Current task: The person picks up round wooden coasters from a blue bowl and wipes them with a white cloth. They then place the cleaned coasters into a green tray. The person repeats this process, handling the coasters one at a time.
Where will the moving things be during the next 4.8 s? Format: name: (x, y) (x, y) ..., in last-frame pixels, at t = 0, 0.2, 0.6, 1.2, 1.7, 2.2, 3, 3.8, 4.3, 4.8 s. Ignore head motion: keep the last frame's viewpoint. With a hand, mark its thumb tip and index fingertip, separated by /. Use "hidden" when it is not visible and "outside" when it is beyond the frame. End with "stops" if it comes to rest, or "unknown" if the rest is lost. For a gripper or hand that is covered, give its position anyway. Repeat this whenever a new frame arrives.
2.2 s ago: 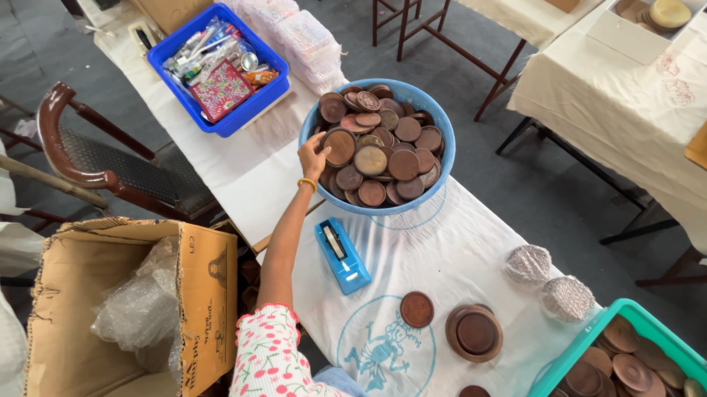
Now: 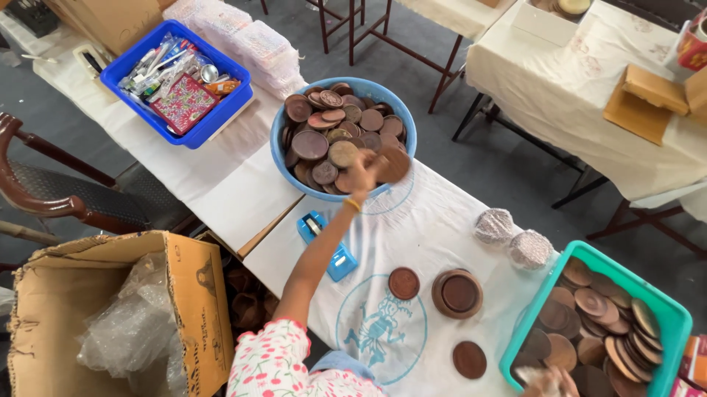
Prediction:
white wiping cloth: (541, 382) (467, 317) (452, 336) (466, 325) (460, 318) (468, 318) (466, 333) (508, 333) (457, 301) (433, 314)
brown wooden coaster: (392, 165) (454, 261) (462, 322) (467, 303) (468, 298) (467, 295) (426, 320) (433, 315) hidden hidden
dark reddish wooden coaster: (458, 292) (458, 292) (458, 292) hidden hidden hidden hidden (428, 317) hidden hidden
round wooden coaster holder: (458, 293) (458, 293) (458, 293) (469, 305) (468, 298) (467, 295) (473, 317) (494, 313) stops
left hand: (389, 161)/(379, 157) (445, 248)/(439, 239) (451, 307)/(450, 296) (449, 300)/(447, 275) (446, 304)/(452, 270) (456, 283)/(446, 272) (439, 291)/(439, 294) (451, 307)/(445, 280) (440, 274)/(478, 294) (444, 279)/(485, 305)
right hand: (520, 354)/(508, 334) (486, 306)/(479, 295) (468, 321)/(473, 322) (478, 311)/(492, 312) (469, 307)/(490, 304) (470, 305)/(479, 304) (471, 319)/(494, 321) (533, 329)/(524, 322) (454, 303)/(470, 289) (438, 316)/(454, 296)

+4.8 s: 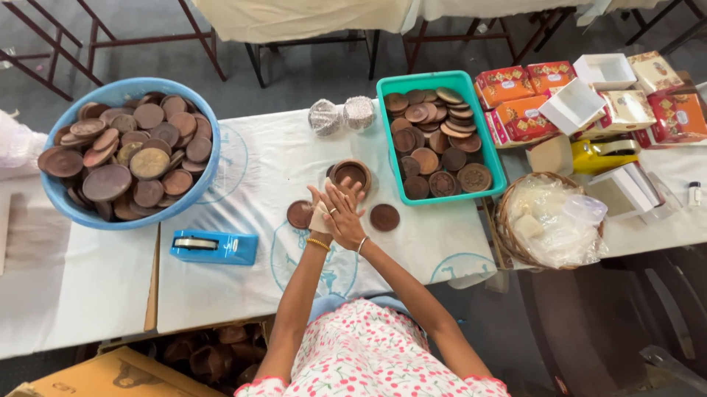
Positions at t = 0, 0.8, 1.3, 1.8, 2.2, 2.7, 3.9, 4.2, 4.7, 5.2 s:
white wiping cloth: (323, 214) (350, 202) (360, 230) (369, 248) (374, 245) (381, 241) (330, 176) (339, 173) (328, 179) (332, 175)
brown wooden coaster: hidden (354, 215) (379, 211) (395, 220) (370, 218) stops
brown wooden coaster: hidden hidden hidden hidden (421, 122) (429, 103) (329, 190) (336, 198) (323, 200) (330, 204)
left hand: (310, 186)/(348, 176) (332, 200)/(333, 205) (347, 198)/(346, 196) (422, 116)/(425, 107) (427, 131)/(421, 121) (419, 105)/(422, 112) (316, 180)/(334, 181) (321, 185)/(347, 182) (307, 186)/(332, 180) (308, 185)/(338, 179)
right hand: (327, 212)/(324, 189) (349, 208)/(353, 191) (367, 239)/(362, 223) (373, 251)/(369, 239) (387, 242)/(382, 233) (387, 244)/(379, 233) (321, 176)/(329, 156) (344, 164)/(345, 158) (331, 182)/(340, 161) (329, 177)/(334, 154)

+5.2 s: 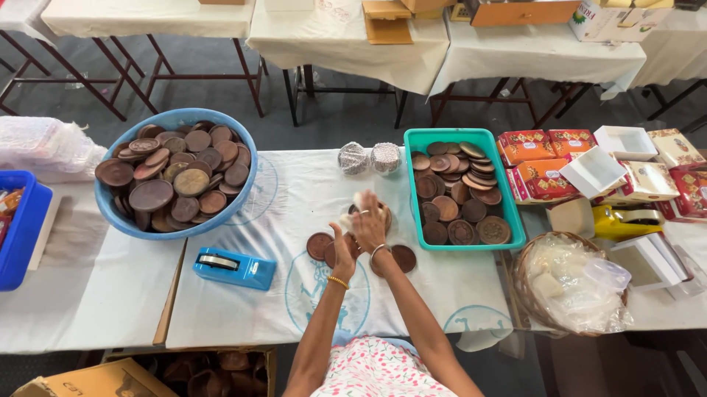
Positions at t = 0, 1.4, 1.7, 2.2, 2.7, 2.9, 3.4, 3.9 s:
white wiping cloth: (353, 214) (340, 218) (350, 214) (345, 221) (347, 223) (345, 227) (345, 224) (373, 216)
left hand: (329, 222)/(358, 218) (318, 220)/(345, 206) (325, 221)/(349, 211) (330, 225)/(349, 214) (327, 230)/(350, 223) (326, 226)/(348, 224) (321, 226)/(351, 218) (349, 227)/(343, 219)
right hand: (351, 216)/(358, 194) (347, 215)/(358, 195) (357, 206)/(371, 192) (346, 220)/(346, 198) (347, 223)/(343, 202) (347, 223)/(347, 201) (346, 223)/(356, 202) (383, 205)/(378, 203)

